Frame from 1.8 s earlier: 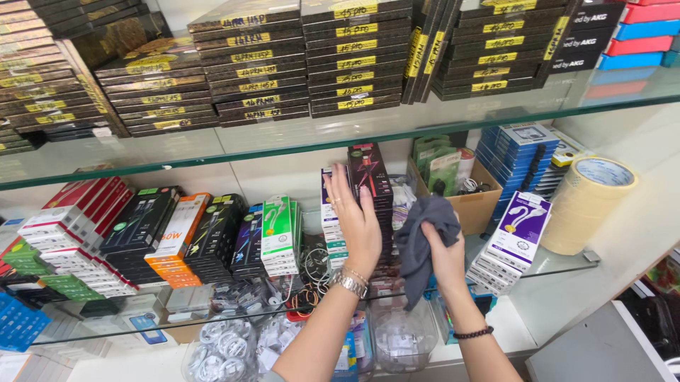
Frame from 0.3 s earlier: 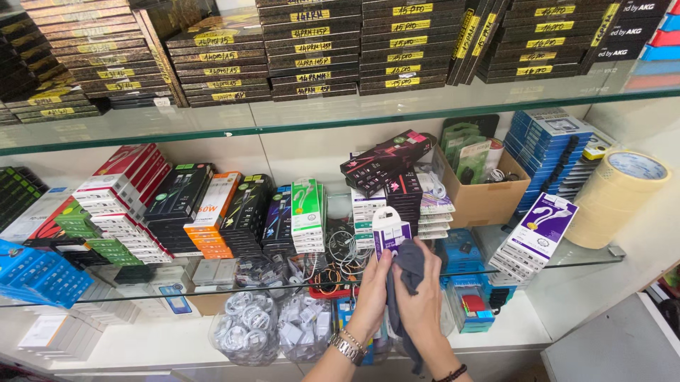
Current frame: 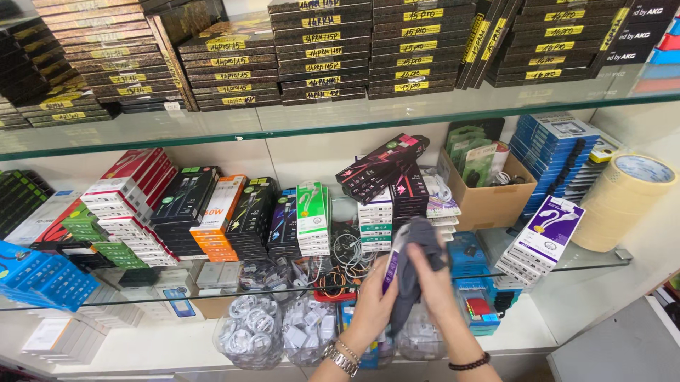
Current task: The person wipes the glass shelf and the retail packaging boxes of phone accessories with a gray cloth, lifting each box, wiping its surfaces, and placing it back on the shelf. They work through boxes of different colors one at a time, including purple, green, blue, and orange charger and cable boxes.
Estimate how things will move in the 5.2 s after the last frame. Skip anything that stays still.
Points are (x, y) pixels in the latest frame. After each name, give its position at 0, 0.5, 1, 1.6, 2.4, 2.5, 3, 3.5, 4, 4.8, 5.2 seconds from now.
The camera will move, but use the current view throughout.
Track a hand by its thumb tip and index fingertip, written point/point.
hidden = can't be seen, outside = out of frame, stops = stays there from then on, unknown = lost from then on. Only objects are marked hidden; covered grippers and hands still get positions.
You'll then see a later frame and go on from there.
gray cloth: (412, 260) (398, 266) (375, 301) (358, 290) (375, 308) (379, 315) (378, 315) (368, 305) (364, 283) (416, 293) (426, 289)
pair of black and red cable boxes: (380, 167) (380, 167) (328, 188) (348, 174) (398, 154) (400, 155) (395, 155) (397, 158) stops
purple and white cable box: (394, 263) (375, 257) (349, 266) (345, 259) hidden hidden hidden hidden (339, 268) (354, 182) (365, 172)
left hand: (396, 275)/(396, 255) (380, 269)/(379, 266) (305, 222)/(284, 191) (348, 195)/(324, 173) (420, 167)/(374, 138) (424, 170)/(375, 137) (426, 160)/(378, 139) (421, 197)/(427, 167) (324, 269)/(326, 283) (341, 174)/(340, 182) (359, 162)/(348, 166)
right hand: (416, 248)/(423, 229) (396, 241)/(392, 236) (365, 275)/(372, 263) (349, 261)/(374, 247) (353, 262)/(372, 239) (354, 261)/(365, 251) (348, 259)/(358, 244) (344, 265)/(359, 239) (351, 263)/(365, 244) (416, 262)/(423, 255) (425, 261)/(432, 254)

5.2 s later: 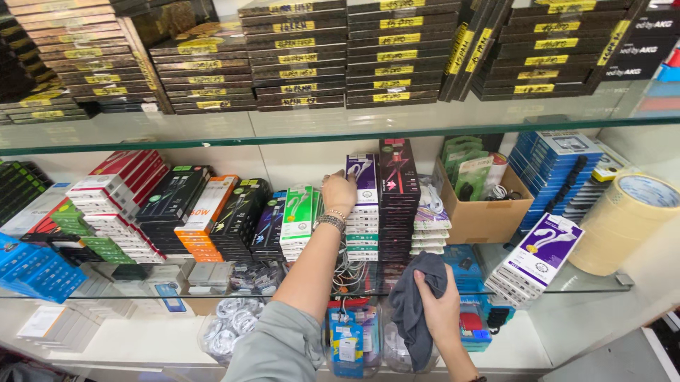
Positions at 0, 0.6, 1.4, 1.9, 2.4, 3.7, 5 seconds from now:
gray cloth: (416, 302) (392, 298) (359, 306) (343, 302) (351, 304) (332, 254) (344, 274)
stack of green and white cable boxes: (300, 219) (300, 219) (301, 215) (300, 236) (296, 263) (171, 269) (171, 269)
left hand: (355, 167)/(344, 171) (291, 254)/(283, 246) (307, 221)/(305, 230) (301, 252)/(307, 255) (300, 295)/(288, 275) (296, 247)/(293, 227) (305, 254)/(297, 231)
right hand: (417, 273)/(425, 266) (392, 274)/(402, 262) (361, 276)/(363, 266) (341, 269)/(342, 262) (358, 271)/(351, 262) (307, 264)/(312, 234) (317, 280)/(327, 254)

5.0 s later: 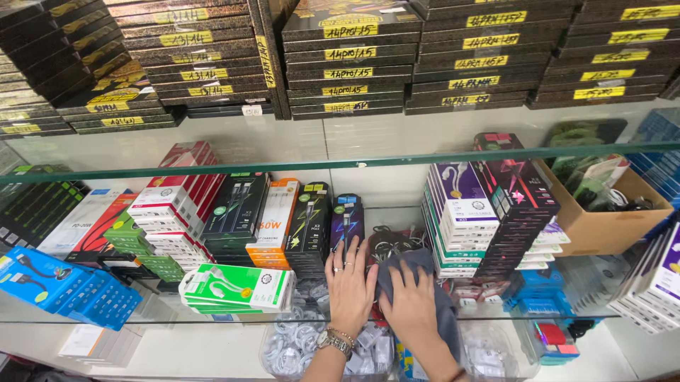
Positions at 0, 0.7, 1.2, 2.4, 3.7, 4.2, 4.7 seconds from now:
gray cloth: (414, 286) (559, 349) (668, 342) (512, 310) (453, 353) (496, 320) (530, 205)
purple and white cable box: (675, 265) (675, 265) (670, 261) (483, 320) (413, 279) (439, 169) (440, 171)
left hand: (375, 267)/(364, 240) (509, 285)/(510, 272) (637, 276)/(613, 266) (462, 317)/(456, 297) (393, 274)/(393, 263) (428, 169)/(410, 162) (424, 173)/(414, 167)
right hand: (382, 292)/(392, 263) (565, 337)/(587, 322) outside (502, 326)/(529, 300) (438, 332)/(445, 295) (505, 296)/(507, 281) (539, 172)/(542, 161)

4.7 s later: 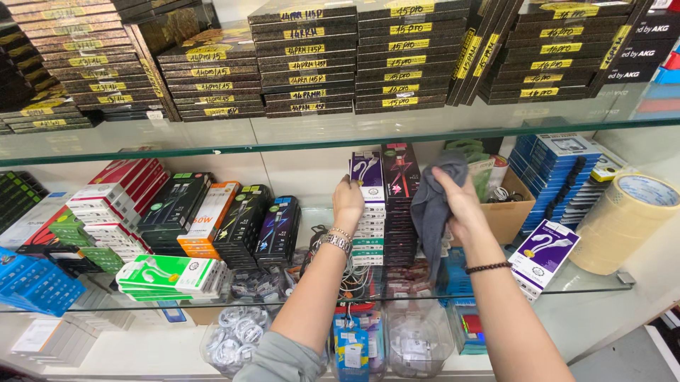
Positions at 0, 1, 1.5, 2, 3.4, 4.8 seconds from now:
gray cloth: (436, 202) (543, 304) (562, 317) (397, 312) (370, 320) (511, 329)
purple and white cable box: (543, 253) (543, 253) (560, 260) (375, 266) (326, 225) (360, 169)
left hand: (353, 177)/(349, 172) (477, 267)/(473, 249) (532, 311)/(505, 255) (356, 275)/(366, 270) (324, 251)/(327, 242) (513, 284)/(488, 252)
right hand: (437, 172)/(446, 164) (556, 282)/(571, 271) (569, 297)/(580, 278) (372, 336)/(384, 291) (367, 305)/(377, 282) (537, 310)/(540, 300)

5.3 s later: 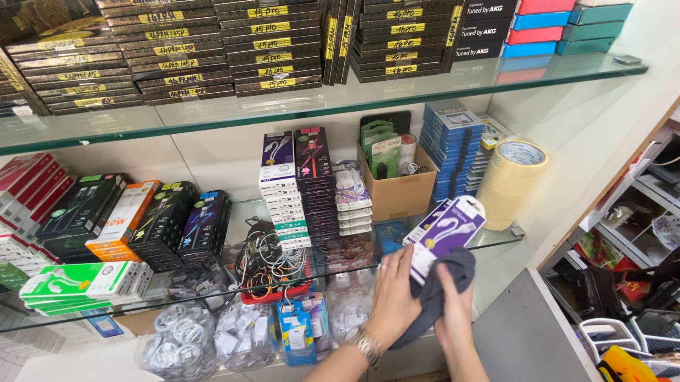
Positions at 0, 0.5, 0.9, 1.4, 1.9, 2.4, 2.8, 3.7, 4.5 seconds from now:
gray cloth: (441, 289) (345, 276) (352, 262) (317, 276) (293, 300) (324, 285) (348, 285) (445, 284) (339, 255)
purple and white cable box: (446, 236) (319, 246) (323, 288) (294, 270) (256, 252) (273, 153) (286, 149) (277, 147) (277, 147)
purple and white cable box: (425, 223) (425, 223) (425, 223) (425, 223) (425, 223) (425, 223) (425, 223) (431, 224) (326, 280)
left hand: (424, 289)/(405, 244) (304, 256)/(317, 249) (303, 274)/(314, 266) (275, 264)/(279, 255) (239, 252)/(250, 242) (258, 151)/(255, 146) (276, 143)/(273, 150) (426, 258)/(401, 226) (302, 265)/(326, 258)
right hand: (447, 269)/(452, 260) (316, 307)/(327, 265) (344, 238)/(350, 223) (305, 261)/(318, 239) (279, 287)/(294, 254) (322, 265)/(332, 250) (349, 265)/(358, 253) (468, 262)/(475, 257) (318, 298)/(317, 252)

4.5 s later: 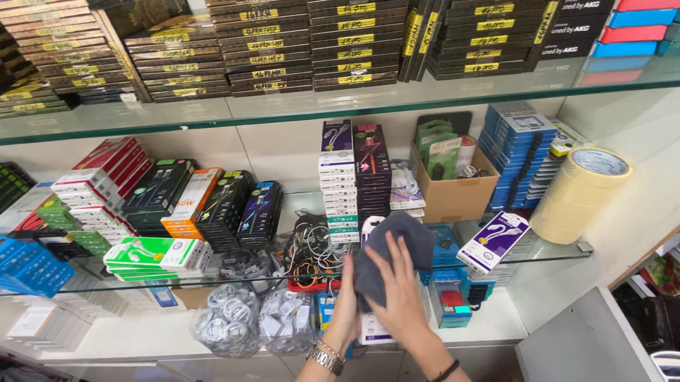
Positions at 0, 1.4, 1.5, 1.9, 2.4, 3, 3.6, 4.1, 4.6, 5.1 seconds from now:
gray cloth: (391, 255) (366, 296) (370, 295) (374, 297) (475, 307) (461, 321) (461, 258) (382, 280) (356, 299) (372, 294)
purple and white cable box: (374, 278) (318, 141) (333, 141) (338, 139) (336, 137) (336, 137) (336, 137) (336, 137) (336, 137) hidden
purple and white cable box: (494, 240) (494, 240) (494, 240) (494, 240) (494, 240) (451, 258) (410, 280) (361, 234) (324, 156) (339, 131)
left hand: (350, 261)/(373, 256) (311, 146)/(302, 138) (324, 141)/(313, 131) (328, 147)/(321, 141) (457, 252)/(457, 235) (438, 243)/(442, 238) (409, 284)/(407, 272) (358, 250)/(355, 244) (311, 164)/(308, 161) (332, 119)/(328, 126)
right hand: (367, 295)/(370, 250) (367, 288)/(381, 267) (371, 286)/(384, 266) (375, 287)/(389, 268) (501, 294)/(513, 289) (462, 306)/(485, 291) (467, 241)/(475, 226) (380, 265)/(395, 248) (361, 289)/(376, 263) (378, 288)/(394, 269)

